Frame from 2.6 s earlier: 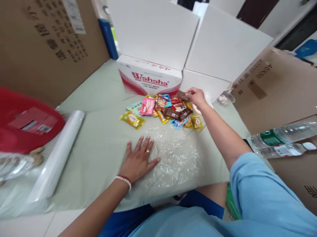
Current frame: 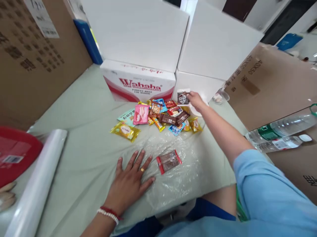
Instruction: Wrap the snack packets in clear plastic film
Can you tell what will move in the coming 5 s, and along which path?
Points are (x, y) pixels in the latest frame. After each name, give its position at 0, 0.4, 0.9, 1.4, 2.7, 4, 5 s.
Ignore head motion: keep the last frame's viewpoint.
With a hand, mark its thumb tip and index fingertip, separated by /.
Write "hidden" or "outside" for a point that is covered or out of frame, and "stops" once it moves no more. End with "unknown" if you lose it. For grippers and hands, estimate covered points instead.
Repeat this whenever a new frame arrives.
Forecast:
black and white snack packet: (183, 97) (170, 147) (166, 164) (173, 158) (170, 161) (174, 159) (169, 162)
clear plastic film sheet: (172, 171) (172, 171) (172, 171) (172, 171) (171, 171) (162, 156) (164, 169)
left hand: (151, 176)/(152, 158) (154, 177)/(153, 158) (154, 176)/(152, 158) (156, 179)/(152, 157) (145, 218)/(150, 210) (169, 164)/(171, 157) (142, 173)/(142, 166)
right hand: (185, 97)/(183, 99) (169, 145)/(167, 144) (170, 173)/(160, 158) (176, 165)/(167, 152) (201, 188)/(196, 184) (163, 143)/(158, 133) (170, 173)/(161, 170)

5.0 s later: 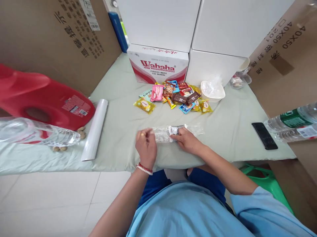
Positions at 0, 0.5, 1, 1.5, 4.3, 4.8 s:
black and white snack packet: (176, 132) (180, 130) (181, 130) (171, 129) hidden hidden
clear plastic film sheet: (171, 134) (183, 129) (183, 130) (171, 129) hidden hidden
crumpled bundle of plastic film: (212, 88) (212, 88) (212, 88) (212, 88) (216, 81) (220, 75)
left hand: (154, 132)/(155, 129) (174, 130)/(173, 131) (180, 136)/(184, 130) (178, 141)/(183, 137) unknown
right hand: (177, 140)/(169, 137) (176, 148)/(173, 141) (193, 128)/(194, 125) (174, 124)/(173, 124) (229, 70)/(229, 73) (224, 75)/(222, 76)

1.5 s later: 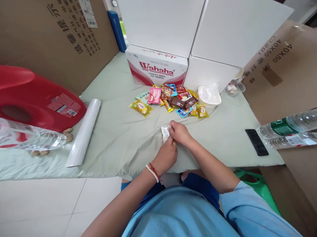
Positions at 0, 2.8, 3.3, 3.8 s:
crumpled bundle of plastic film: (210, 93) (212, 87) (216, 81) (225, 81)
right hand: (170, 128)/(169, 129) (224, 77)/(225, 80) (220, 81)/(218, 83) (225, 90)/(230, 89)

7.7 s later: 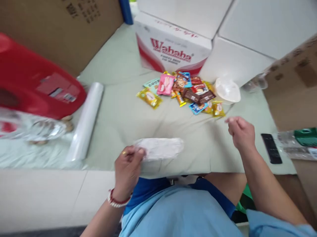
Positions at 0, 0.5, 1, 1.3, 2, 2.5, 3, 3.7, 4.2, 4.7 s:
clear plastic film sheet: (158, 148) (183, 152) (190, 160) (188, 150) (188, 153) (186, 148) (189, 155) (182, 146) (182, 146) (179, 147)
left hand: (143, 149)/(139, 152) (177, 149)/(171, 149) (193, 162)/(185, 155) (181, 154)/(174, 152) (184, 150)/(177, 149) (177, 150)/(171, 148) (183, 157)/(179, 156) (175, 148)/(167, 145) (188, 166)/(190, 159) (181, 155)/(177, 155)
right hand: (227, 119)/(225, 121) (195, 163)/(192, 161) (197, 161)/(195, 163) (204, 153)/(203, 155) (202, 143)/(199, 140) (198, 144)/(198, 144) (201, 142)/(201, 141) (206, 146)/(199, 148) (198, 150)/(198, 155) (190, 149)/(193, 139)

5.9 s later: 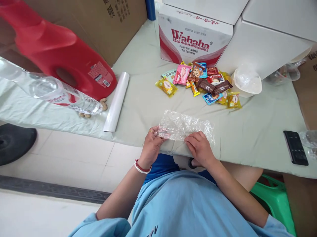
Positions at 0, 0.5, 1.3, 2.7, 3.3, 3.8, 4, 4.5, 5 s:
clear plastic film sheet: (186, 128) (182, 129) (183, 129) (187, 120) (196, 126) (191, 129) stops
dark brown snack bar: (222, 87) (222, 87) (222, 87) (222, 87) (222, 87) (222, 87) (220, 87) (230, 82) (208, 84)
left hand: (167, 136)/(161, 128) (160, 126)/(164, 133) (162, 130)/(160, 135) (195, 138)/(199, 132) (188, 130)/(190, 128) (175, 120)/(172, 107) stops
right hand: (187, 141)/(183, 142) (186, 142)/(184, 144) (194, 136)/(194, 139) (179, 94)/(178, 96) (185, 88)/(182, 84) (214, 117)/(209, 114) (221, 95)/(217, 86) (230, 90)/(229, 83) (205, 93)/(207, 83)

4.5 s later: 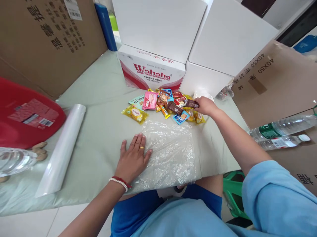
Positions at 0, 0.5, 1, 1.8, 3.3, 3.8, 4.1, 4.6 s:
clear plastic film sheet: (167, 153) (167, 153) (167, 153) (167, 153) (165, 154) (165, 148) (163, 143) (163, 142)
dark brown snack bar: (192, 104) (176, 106) (169, 137) (167, 146) (166, 151) (166, 151) (166, 151) (170, 151)
dark brown snack bar: (175, 109) (174, 108) (169, 138) (167, 147) (166, 152) (166, 152) (166, 152) (170, 153)
left hand: (150, 150)/(146, 136) (149, 150)/(146, 136) (149, 150)/(145, 137) (149, 148)/(144, 136) (139, 191)/(143, 172) (132, 178)/(136, 173) (134, 137)/(131, 140) (163, 151)/(165, 148)
right hand: (194, 110)/(192, 105) (175, 115)/(175, 106) (174, 142)/(168, 131) (170, 153)/(167, 141) (186, 178)/(182, 168) (192, 166)/(187, 166) (186, 140)/(183, 141) (168, 131)/(166, 125)

